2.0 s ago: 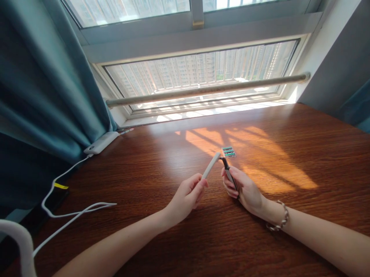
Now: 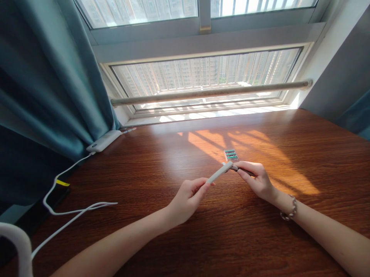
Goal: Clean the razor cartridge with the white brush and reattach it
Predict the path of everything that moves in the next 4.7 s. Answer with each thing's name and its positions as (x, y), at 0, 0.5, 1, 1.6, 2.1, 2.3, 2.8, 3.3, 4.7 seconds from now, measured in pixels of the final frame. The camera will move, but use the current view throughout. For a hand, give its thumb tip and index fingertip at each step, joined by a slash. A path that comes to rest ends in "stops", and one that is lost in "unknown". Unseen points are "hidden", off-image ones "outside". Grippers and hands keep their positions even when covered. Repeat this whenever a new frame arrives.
grey and black razor handle: (240, 170) (240, 172) (236, 179) (235, 181) (236, 180) stops
left hand: (210, 186)/(215, 190) (207, 179)/(211, 184) (211, 184)/(215, 190) (210, 188)/(210, 194) (207, 184)/(204, 192) (206, 184)/(204, 192) (205, 182)/(207, 187) (205, 182)/(205, 188) (207, 184)/(206, 191)
right hand: (238, 172)/(231, 168) (238, 173)/(232, 171) (233, 174)/(236, 187) (235, 184)/(240, 191) (233, 175)/(238, 189) (233, 175)/(236, 188) (234, 170)/(234, 186) (234, 169)/(236, 185) (233, 171)/(236, 179)

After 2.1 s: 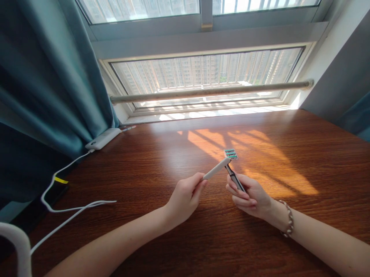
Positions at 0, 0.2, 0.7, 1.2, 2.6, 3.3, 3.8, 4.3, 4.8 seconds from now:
white brush: (206, 177) (206, 177) (205, 176) (206, 177) (207, 177) (206, 177) (210, 183) (211, 184) (206, 178)
grey and black razor handle: (235, 179) (235, 179) (236, 179) (237, 181) (237, 179) (238, 179) (236, 178) (233, 173) (233, 171)
left hand: (206, 183)/(204, 191) (206, 183)/(204, 191) (205, 182)/(206, 186) (204, 181)/(204, 187) (206, 183)/(205, 190) (205, 184)/(207, 186) (210, 188)/(213, 193) (210, 190)/(212, 195) (206, 183)/(209, 189)
right hand: (233, 175)/(237, 189) (232, 174)/(236, 188) (233, 170)/(233, 185) (234, 169)/(236, 185) (232, 170)/(235, 179) (235, 170)/(238, 180) (235, 169)/(231, 180) (234, 170)/(228, 171) (234, 170)/(229, 169)

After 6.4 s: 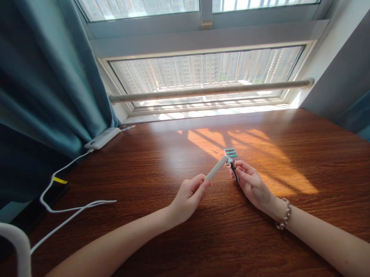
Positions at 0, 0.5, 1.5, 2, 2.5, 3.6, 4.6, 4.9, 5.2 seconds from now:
white brush: (209, 178) (209, 178) (205, 173) (205, 173) (204, 171) (202, 171) (207, 174) (207, 176) (205, 172)
grey and black razor handle: (234, 170) (234, 170) (235, 167) (241, 162) (239, 162) (238, 165) (238, 168) stops
left hand: (208, 183)/(211, 189) (210, 184)/(211, 192) (205, 178)/(209, 186) (207, 176)/(207, 185) (206, 174)/(207, 182) (204, 174)/(205, 181) (208, 178)/(209, 186) (209, 179)/(211, 187) (206, 176)/(209, 185)
right hand: (235, 170)/(232, 168) (235, 170)/(232, 167) (236, 168)/(233, 165) (237, 164)/(234, 162) (240, 163)/(234, 161) (239, 163)/(233, 164) (238, 164)/(232, 164) (238, 164)/(232, 165) (237, 164)/(232, 167)

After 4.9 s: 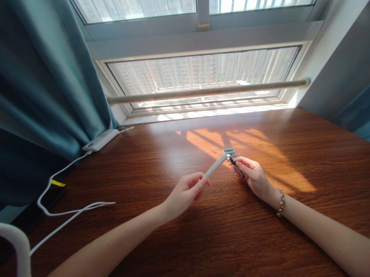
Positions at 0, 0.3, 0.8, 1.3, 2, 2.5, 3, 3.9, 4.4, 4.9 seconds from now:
white brush: (206, 176) (203, 172) (207, 177) (205, 175) (205, 174) (204, 174) (204, 174) (204, 174) (195, 173) (196, 175)
grey and black razor handle: (237, 168) (236, 168) (234, 171) (233, 173) (235, 174) (235, 174) (235, 178) (234, 176) (227, 176) (211, 183)
left hand: (207, 179)/(209, 187) (204, 176)/(207, 185) (207, 181)/(209, 187) (206, 180)/(207, 186) (204, 179)/(201, 189) (204, 178)/(202, 188) (205, 178)/(204, 187) (205, 178)/(204, 187) (206, 174)/(204, 178) (205, 175)/(208, 182)
right hand: (236, 164)/(231, 164) (236, 163)/(231, 167) (233, 166)/(227, 171) (233, 166)/(227, 174) (233, 165)/(229, 175) (233, 164)/(228, 174) (230, 167)/(227, 177) (227, 173)/(230, 173) (224, 181)/(228, 178) (221, 193)/(211, 179)

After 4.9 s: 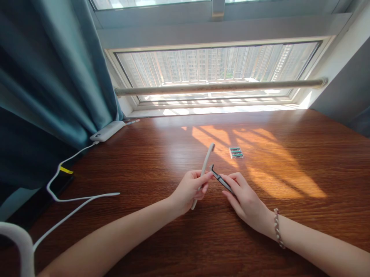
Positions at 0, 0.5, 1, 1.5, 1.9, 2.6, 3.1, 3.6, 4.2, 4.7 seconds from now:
white brush: (203, 172) (198, 168) (199, 171) (196, 167) (203, 171) (262, 157) (249, 169) (245, 172) (247, 168) (262, 158)
grey and black razor handle: (224, 182) (213, 190) (207, 188) (214, 190) stops
clear plastic cartridge tray: (236, 153) (236, 153) (236, 153) (236, 153) (232, 159) (232, 165) (232, 163) (228, 171) (234, 166) (248, 153)
green and black razor cartridge: (235, 149) (235, 149) (235, 149) (235, 149) (231, 156) (231, 160) (231, 159) (227, 164) (223, 157) (225, 157)
left hand: (212, 173)/(214, 180) (207, 167)/(205, 178) (211, 172)/(205, 178) (206, 166)/(201, 170) (210, 169)/(207, 177) (236, 176)/(233, 160) (235, 173)/(231, 158) (226, 166)/(227, 165) (224, 159)/(225, 159) (225, 158)/(225, 159)
right hand: (227, 192)/(218, 177) (220, 208)/(209, 190) (212, 205)/(203, 187) (223, 179)/(216, 162) (237, 165)/(235, 146) (250, 149)/(251, 154) (237, 164)/(240, 172) (231, 171)/(229, 174) (236, 164)/(240, 171) (249, 153)/(252, 154)

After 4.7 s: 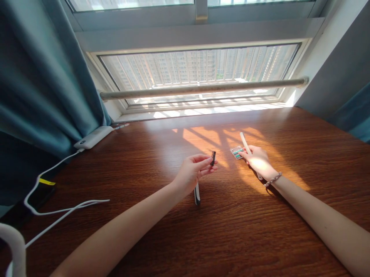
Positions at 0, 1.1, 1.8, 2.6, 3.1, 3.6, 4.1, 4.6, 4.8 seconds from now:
white brush: (251, 156) (239, 168) (244, 151) (235, 175) (234, 183) (235, 179) (236, 174) (236, 179) (237, 172)
green and black razor cartridge: (213, 158) (220, 168) (216, 162) (209, 171) (210, 170) (210, 173) stops
left hand: (213, 159)/(213, 160) (224, 182)/(225, 162) (221, 174)/(219, 156) (214, 183)/(212, 165) (214, 184)/(213, 168) (215, 186)/(211, 169) (215, 186)/(211, 172) (215, 186)/(215, 170) (214, 185)/(214, 168)
right hand: (238, 152)/(241, 153) (227, 164)/(226, 169) (242, 153)/(240, 160) (241, 183)/(230, 167) (239, 187)/(228, 175) (241, 185)/(231, 174) (241, 180)/(235, 171) (241, 183)/(232, 175) (243, 178)/(235, 171)

